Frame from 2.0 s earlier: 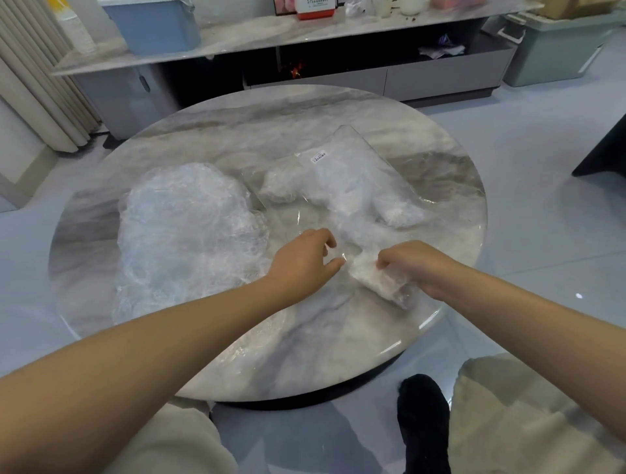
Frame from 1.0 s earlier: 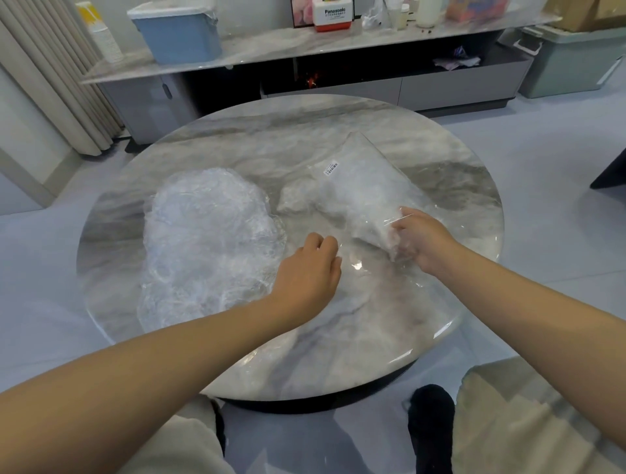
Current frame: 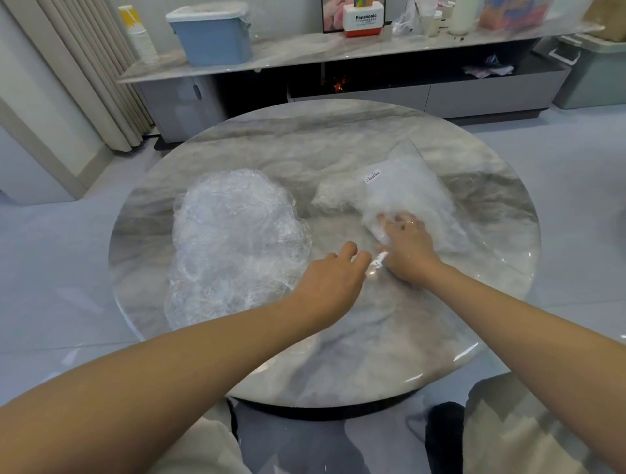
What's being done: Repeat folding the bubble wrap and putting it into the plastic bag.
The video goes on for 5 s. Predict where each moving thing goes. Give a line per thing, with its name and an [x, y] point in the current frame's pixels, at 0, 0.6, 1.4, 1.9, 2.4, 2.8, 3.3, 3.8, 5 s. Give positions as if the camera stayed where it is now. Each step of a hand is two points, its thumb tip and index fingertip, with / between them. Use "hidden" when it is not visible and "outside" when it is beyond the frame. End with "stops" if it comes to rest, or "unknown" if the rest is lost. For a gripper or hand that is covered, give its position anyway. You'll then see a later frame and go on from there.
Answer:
clear bubble wrap piece: [389, 222] [387, 253] stops
clear bubble wrap piece: hidden hidden hidden [274, 302] [280, 322] [296, 341] [296, 347] [323, 349] [325, 336]
left hand: [354, 273]/[352, 266] [375, 254]/[359, 237] [324, 294]/[317, 273] [281, 341]/[278, 317] [271, 358]/[269, 338] [258, 331]/[255, 343] [260, 318]/[248, 323] [302, 368]/[303, 347] [308, 379]/[335, 341]
right hand: [382, 246]/[383, 210] [412, 269]/[405, 223] [335, 285]/[318, 261] [300, 343]/[286, 314] [308, 330]/[318, 337] [327, 322]/[334, 330] [328, 331]/[324, 307] [349, 336]/[344, 332] [335, 364]/[352, 375]

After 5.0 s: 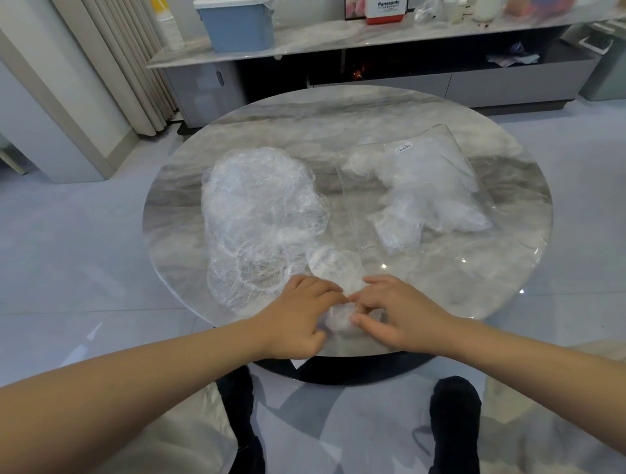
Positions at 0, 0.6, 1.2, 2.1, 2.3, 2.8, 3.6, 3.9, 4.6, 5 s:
clear bubble wrap piece: [338, 293] [335, 295] [350, 313] [345, 311] [350, 305] [343, 300] [345, 307] [346, 310] [429, 236] [439, 233]
left hand: [322, 328]/[348, 300] [320, 278]/[321, 300] [350, 324]/[357, 285] [355, 337]/[359, 310] [351, 304]/[348, 317] [331, 295]/[334, 272] [344, 310]/[352, 284] [338, 308]/[337, 293] [359, 220]/[368, 211] [384, 251]/[375, 211]
right hand: [347, 314]/[362, 327] [343, 298]/[359, 297] [353, 300]/[368, 312] [358, 314]/[368, 320] [342, 311]/[363, 311] [346, 294]/[372, 302] [349, 314]/[353, 297] [352, 302]/[348, 283] [426, 233]/[438, 237] [430, 235]/[450, 230]

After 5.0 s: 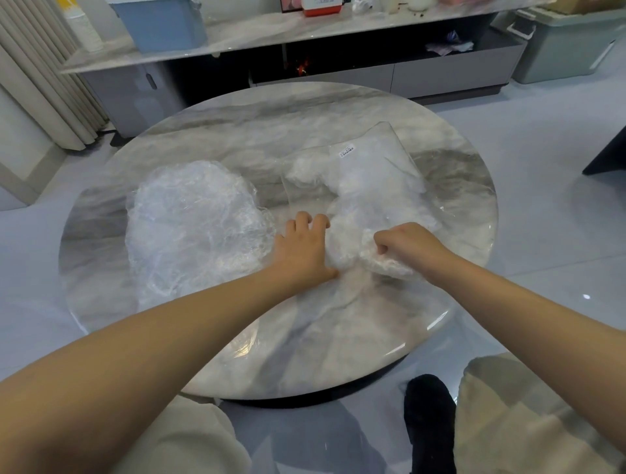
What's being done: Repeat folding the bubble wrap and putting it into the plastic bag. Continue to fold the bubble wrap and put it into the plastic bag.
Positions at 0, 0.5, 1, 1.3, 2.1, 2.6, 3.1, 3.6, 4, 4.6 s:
clear plastic bag with white label: [362, 191] [362, 190] [358, 198] [352, 195] [366, 201] [367, 206] [369, 213] [356, 192] [353, 187] [353, 187]
clear bubble wrap piece: [383, 254] [369, 250] [324, 209] [303, 197] [315, 190] [314, 193] [302, 184] stops
left hand: [338, 266]/[324, 223] [330, 228]/[323, 234] [328, 249]/[321, 253] [320, 248]/[316, 250] [328, 247]/[323, 251] [323, 242]/[314, 243] [328, 292]/[313, 245] [330, 281]/[322, 248] [295, 289]/[290, 255] [246, 337]/[241, 299]
right hand: [381, 246]/[399, 240] [362, 233]/[353, 243] [309, 216]/[325, 214] [307, 208]/[311, 212] [316, 211]/[315, 196] [326, 241]/[324, 209] [352, 300]/[346, 266] [353, 263]/[357, 258] [305, 264]/[307, 260] [250, 338]/[228, 303]

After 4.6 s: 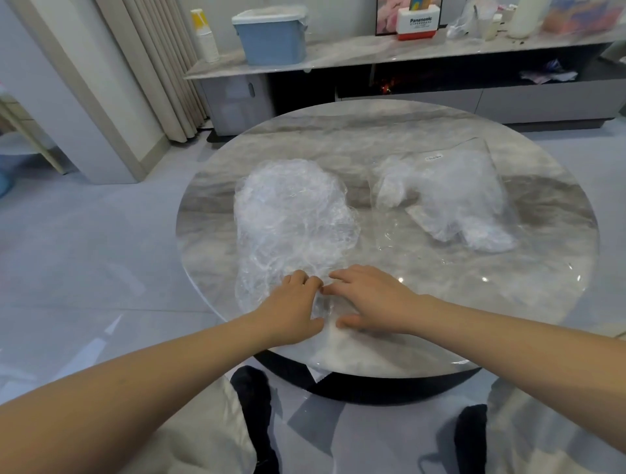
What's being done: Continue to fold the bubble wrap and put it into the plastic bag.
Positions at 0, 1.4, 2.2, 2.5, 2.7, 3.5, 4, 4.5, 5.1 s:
clear bubble wrap piece: [293, 288] [356, 304] [344, 308] [341, 311] [341, 311] [364, 317] [358, 315] [350, 317] [351, 322]
left hand: [327, 315]/[325, 282] [336, 306]/[316, 315] [306, 286]/[300, 309] [296, 300]/[296, 298] [288, 295]/[290, 289] [365, 370]/[370, 313] [361, 326]/[344, 349] [332, 299]/[329, 315] [352, 356]/[348, 298]
right hand: [331, 318]/[314, 283] [387, 308]/[409, 313] [377, 295]/[398, 314] [372, 304]/[391, 306] [376, 305]/[379, 287] [386, 340]/[390, 331] [398, 343]/[366, 343] [362, 321]/[374, 327] [361, 325]/[376, 316]

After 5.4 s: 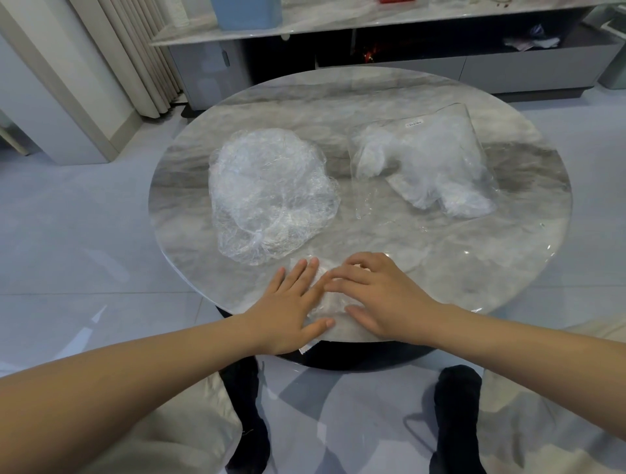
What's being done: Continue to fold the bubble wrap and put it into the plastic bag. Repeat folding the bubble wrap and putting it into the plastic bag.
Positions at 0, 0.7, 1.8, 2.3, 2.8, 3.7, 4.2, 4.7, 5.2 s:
clear bubble wrap piece: [329, 295] [340, 288] [343, 296] [337, 292] [371, 271] [420, 239] [415, 207] [374, 179] [371, 178]
left hand: [333, 318]/[333, 266] [334, 286]/[318, 305] [339, 337]/[340, 276] [329, 302]/[342, 271] [339, 260]/[355, 257] [387, 200]/[384, 185] [378, 205]/[369, 206] [373, 212]/[370, 214] [376, 203]/[366, 205]
right hand: [348, 310]/[329, 288] [341, 277]/[347, 282] [347, 299]/[358, 284] [343, 306]/[337, 266] [359, 240]/[352, 254] [429, 231]/[418, 226] [421, 204]/[422, 194] [381, 186]/[381, 171] [379, 183]/[382, 168]

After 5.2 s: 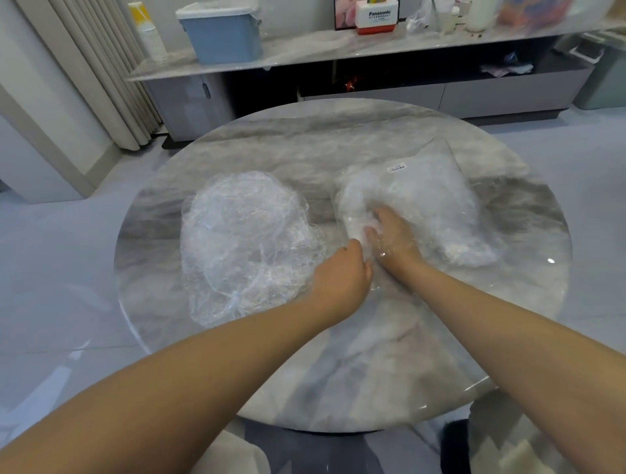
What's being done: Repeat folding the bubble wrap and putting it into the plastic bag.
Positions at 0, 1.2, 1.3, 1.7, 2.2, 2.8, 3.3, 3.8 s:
clear bubble wrap piece: [360, 222] [367, 234] stops
clear bubble wrap piece: hidden [262, 286] [260, 288] [267, 292] [299, 355] [324, 368] [333, 361] [345, 374]
left hand: [367, 256]/[355, 257] [298, 299]/[296, 292] [298, 297]/[299, 292] [286, 286]/[295, 284] [307, 396]/[308, 339] [290, 355]/[270, 384] [297, 340]/[285, 330] [339, 400]/[338, 337]
right hand: [368, 229]/[370, 210] [320, 314]/[304, 277] [317, 317]/[301, 280] [305, 316]/[286, 261] [326, 351]/[326, 352] [360, 347]/[381, 365] [372, 351]/[379, 344] [383, 383]/[380, 363]

